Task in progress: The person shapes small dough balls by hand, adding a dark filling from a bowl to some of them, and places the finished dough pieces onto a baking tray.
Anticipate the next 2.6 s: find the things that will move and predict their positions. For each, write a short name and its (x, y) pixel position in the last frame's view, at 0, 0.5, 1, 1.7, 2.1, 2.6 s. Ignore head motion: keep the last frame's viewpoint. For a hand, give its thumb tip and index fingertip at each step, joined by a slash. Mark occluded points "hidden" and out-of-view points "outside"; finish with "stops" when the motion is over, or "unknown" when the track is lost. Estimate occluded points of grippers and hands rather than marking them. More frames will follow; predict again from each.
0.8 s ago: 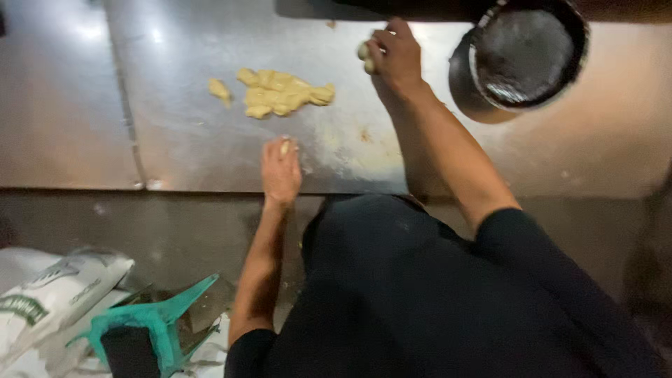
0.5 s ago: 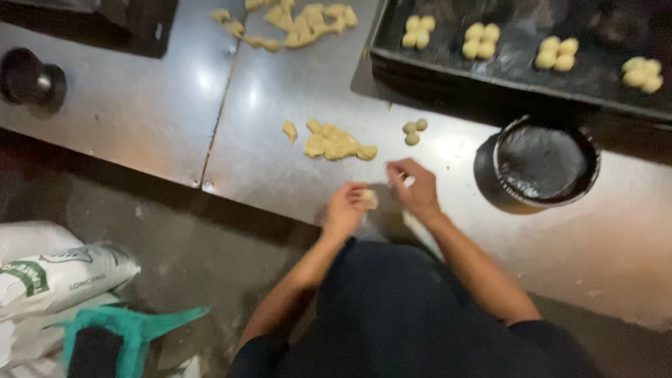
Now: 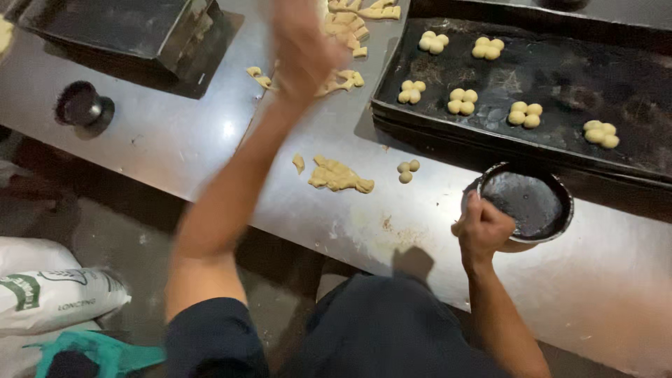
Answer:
left hand: (353, 81)/(349, 74) (331, 144)/(334, 106) (311, 153)/(310, 125) (440, 216)/(445, 205) (409, 181)/(414, 168) (291, 110)/(274, 92)
right hand: (476, 193)/(464, 220) (462, 209)/(454, 231) (457, 217)/(451, 238) (467, 185)/(461, 192) (450, 167)/(439, 191) (438, 189)/(437, 211)

